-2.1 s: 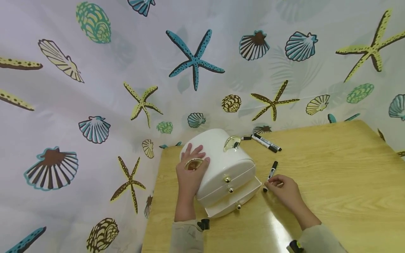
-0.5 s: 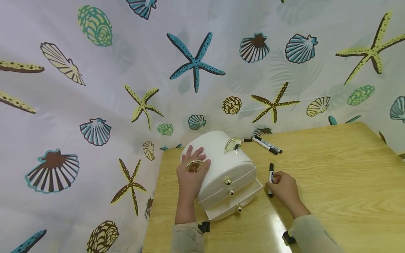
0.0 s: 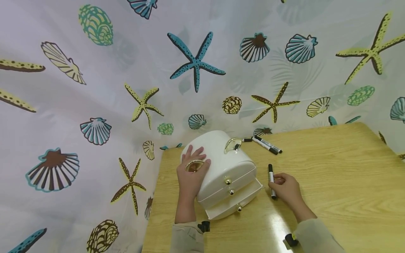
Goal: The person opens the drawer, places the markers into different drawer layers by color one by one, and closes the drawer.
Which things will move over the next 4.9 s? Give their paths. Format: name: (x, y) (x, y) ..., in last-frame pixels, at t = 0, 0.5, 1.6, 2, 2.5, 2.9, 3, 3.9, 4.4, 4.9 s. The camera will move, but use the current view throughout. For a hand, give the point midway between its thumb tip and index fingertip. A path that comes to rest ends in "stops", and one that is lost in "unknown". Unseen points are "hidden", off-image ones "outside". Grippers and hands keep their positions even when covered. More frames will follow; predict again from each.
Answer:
white marker with black cap: (272, 181) (275, 173) (275, 161) (274, 161) (272, 162) (268, 163) (266, 165) (265, 165) (238, 190) (238, 190)
right hand: (269, 176) (271, 170) (268, 163) (266, 162) (264, 164) (260, 167) (259, 168) (257, 168) (259, 167) (262, 166)

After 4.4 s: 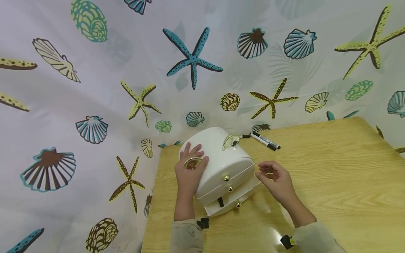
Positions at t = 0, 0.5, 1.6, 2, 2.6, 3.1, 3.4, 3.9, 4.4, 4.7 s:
right hand: (256, 167) (260, 166) (267, 155) (268, 153) (268, 150) (266, 148) (267, 145) (266, 142) (264, 142) (262, 143)

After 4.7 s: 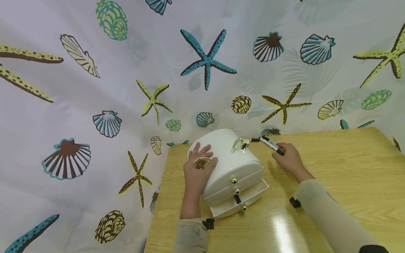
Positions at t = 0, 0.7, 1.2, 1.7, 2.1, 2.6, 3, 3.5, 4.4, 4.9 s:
white marker with black cap: (272, 146) (271, 146) (271, 145) (270, 146) (270, 146) (268, 149) (267, 152) (266, 155) stops
right hand: (272, 148) (270, 150) (269, 149) (270, 150) (271, 151) (271, 154) (271, 155) (272, 157) stops

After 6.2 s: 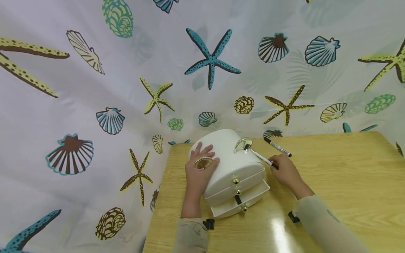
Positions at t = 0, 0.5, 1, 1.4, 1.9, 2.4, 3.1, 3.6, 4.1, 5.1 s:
white marker with black cap: (264, 159) (266, 160) (267, 163) (265, 158) (267, 159) (265, 157) (267, 153) (265, 155) (262, 161) (257, 171)
right hand: (268, 162) (269, 162) (269, 165) (268, 162) (269, 163) (267, 162) (269, 160) (267, 161) (265, 166) (262, 173)

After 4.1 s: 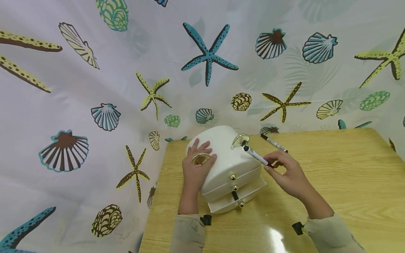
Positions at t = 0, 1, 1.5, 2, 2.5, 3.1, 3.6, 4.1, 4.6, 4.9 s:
white marker with black cap: (259, 157) (254, 168) (254, 171) (255, 169) (253, 173) (251, 178) (234, 195) stops
right hand: (262, 163) (259, 170) (257, 173) (258, 171) (256, 173) (252, 177) (251, 179) (254, 178) (262, 170) (264, 168)

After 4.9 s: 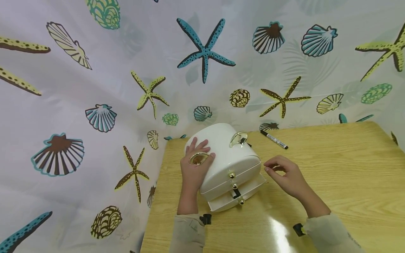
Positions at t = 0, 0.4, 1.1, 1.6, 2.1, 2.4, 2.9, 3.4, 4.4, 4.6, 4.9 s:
right hand: (263, 166) (264, 165) (267, 161) (268, 159) (269, 157) (270, 156) (272, 153) (274, 149) (271, 139) stops

